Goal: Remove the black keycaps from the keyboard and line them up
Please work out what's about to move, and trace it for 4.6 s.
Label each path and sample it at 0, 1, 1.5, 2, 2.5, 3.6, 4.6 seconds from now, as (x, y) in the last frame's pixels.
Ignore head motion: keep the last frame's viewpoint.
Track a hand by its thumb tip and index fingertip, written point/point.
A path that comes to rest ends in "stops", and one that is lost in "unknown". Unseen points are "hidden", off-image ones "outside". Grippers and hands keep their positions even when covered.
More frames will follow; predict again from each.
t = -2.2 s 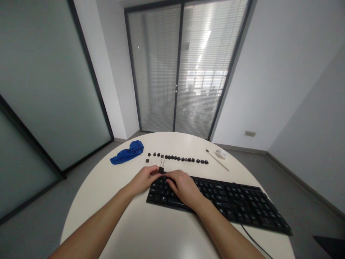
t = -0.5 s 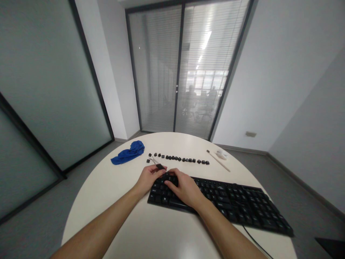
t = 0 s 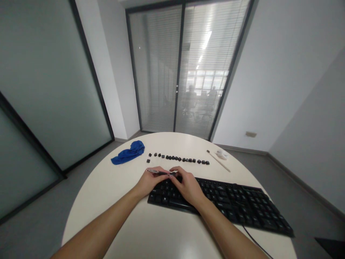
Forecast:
black binder clip: (160, 173) (156, 168) (146, 165) (146, 167) (145, 167) (157, 169) (160, 165)
black keycap: hidden (171, 171) (167, 166) (156, 161) stops
left hand: (169, 175)/(170, 175) (162, 172)/(164, 174) (152, 169)/(152, 170) (150, 171)/(150, 172) (150, 171)/(150, 172) (163, 171)/(163, 174) (165, 169)/(164, 173)
right hand: (170, 176)/(170, 172) (174, 172)/(173, 170) (169, 166)/(167, 166) (158, 162)/(157, 161) (154, 160)/(153, 159) (175, 177)/(172, 175) (174, 179)/(171, 176)

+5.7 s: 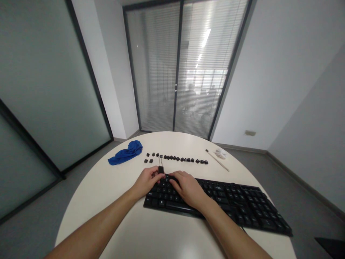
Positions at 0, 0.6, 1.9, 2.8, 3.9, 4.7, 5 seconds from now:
black binder clip: (161, 170) (156, 172) (157, 170) (152, 165) (153, 164) (152, 164) (151, 168)
black keycap: hidden hidden hidden (160, 172) (156, 166) (156, 167) (160, 168)
left hand: (165, 174)/(163, 178) (162, 177)/(163, 180) (163, 175)/(162, 178) (160, 168)/(159, 169) (155, 167)/(158, 165) (155, 167)/(157, 166) (157, 168)/(161, 167)

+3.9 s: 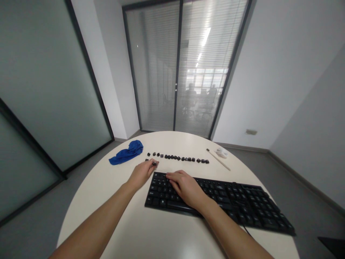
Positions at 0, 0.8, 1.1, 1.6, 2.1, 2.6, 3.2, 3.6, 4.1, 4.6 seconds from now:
black binder clip: (154, 163) (152, 164) (152, 168) (153, 174) (154, 181) (147, 170) (147, 170) (147, 168) (156, 170) (160, 164)
black keycap: (156, 165) (157, 166) (161, 167) (172, 176) (171, 172) (159, 164) (155, 161) stops
left hand: (156, 167)/(159, 164) (156, 166)/(157, 165) (158, 167)/(162, 167) (166, 183)/(172, 184) (163, 179)/(167, 181) (153, 173)/(152, 173) (153, 172)/(151, 173) (155, 171)/(155, 172) (164, 172)/(165, 174) (163, 167)/(165, 166)
right hand: (171, 181)/(164, 177) (171, 181)/(164, 177) (172, 176)/(169, 170) (172, 177)/(169, 171) (173, 172)/(171, 171) (162, 164)/(159, 164) (157, 159)/(155, 160) (168, 161)/(165, 160) (169, 177)/(165, 174) (171, 175)/(166, 174)

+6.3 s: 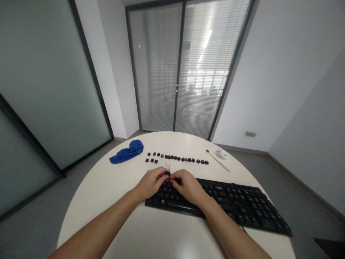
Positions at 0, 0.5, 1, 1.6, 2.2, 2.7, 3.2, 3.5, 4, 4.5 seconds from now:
black binder clip: (167, 173) (167, 172) (168, 172) (164, 167) (161, 166) (158, 166) (155, 180) (153, 181) stops
black keycap: hidden hidden hidden hidden hidden hidden (169, 173) (164, 168) (160, 162) (159, 162)
left hand: (167, 175)/(168, 179) (168, 175)/(168, 178) (167, 176)/(165, 180) (167, 172)/(163, 176) (166, 170)/(165, 170) (164, 169)/(164, 170) (162, 184)/(165, 182) stops
right hand: (172, 180)/(167, 180) (172, 181)/(167, 178) (172, 180)/(168, 174) (170, 177)/(166, 176) (172, 179)/(166, 171) (170, 178)/(168, 176) (171, 175)/(169, 172) (167, 169)/(165, 166) (161, 164)/(160, 162) (161, 164)/(160, 159)

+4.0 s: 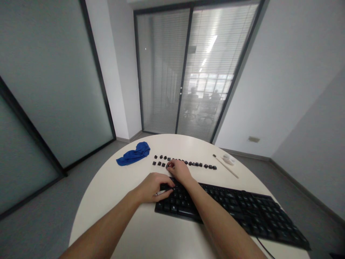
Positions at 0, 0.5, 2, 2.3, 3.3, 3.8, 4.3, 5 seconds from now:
black binder clip: (164, 188) (164, 188) (168, 170) (169, 171) (174, 176) (172, 176) (169, 172) (171, 180)
black keyboard: (224, 206) (224, 206) (218, 206) stops
left hand: (171, 192)/(175, 191) (171, 191)/(175, 190) (172, 172)/(172, 179) (173, 174)/(174, 180) (177, 179)/(175, 183) (175, 179)/(177, 183) (174, 174)/(177, 178) (178, 182)/(182, 183)
right hand: (169, 168)/(167, 165) (169, 167)/(168, 163) (181, 196)/(176, 182) (181, 195)/(177, 182) (182, 193)/(177, 183) (181, 188)/(176, 184) (181, 187)/(177, 181) (183, 186)/(179, 180)

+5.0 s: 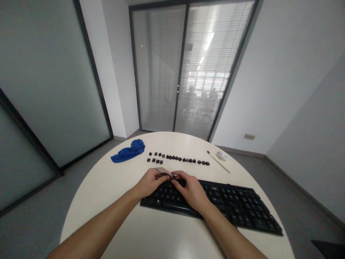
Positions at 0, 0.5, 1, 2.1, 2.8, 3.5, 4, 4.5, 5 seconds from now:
black binder clip: (163, 175) (162, 173) (163, 176) (162, 175) (159, 179) (156, 185) (156, 183) (156, 183) (163, 175)
black keycap: hidden hidden (174, 176) (176, 178) (176, 177) (170, 166) (164, 163) stops
left hand: (169, 176)/(173, 178) (167, 175)/(173, 177) (167, 178)/(174, 178) (167, 178)/(174, 178) (167, 181)/(171, 182) (165, 187)/(169, 186) (164, 186)/(169, 186) (165, 184)/(169, 185) (168, 178)/(169, 179)
right hand: (174, 181)/(170, 175) (173, 181)/(169, 176) (176, 175)/(171, 175) (177, 178)/(171, 174) (176, 179)/(173, 173) (171, 166)/(169, 164) (166, 163)/(166, 161) (174, 166)/(173, 161) (177, 193)/(173, 179)

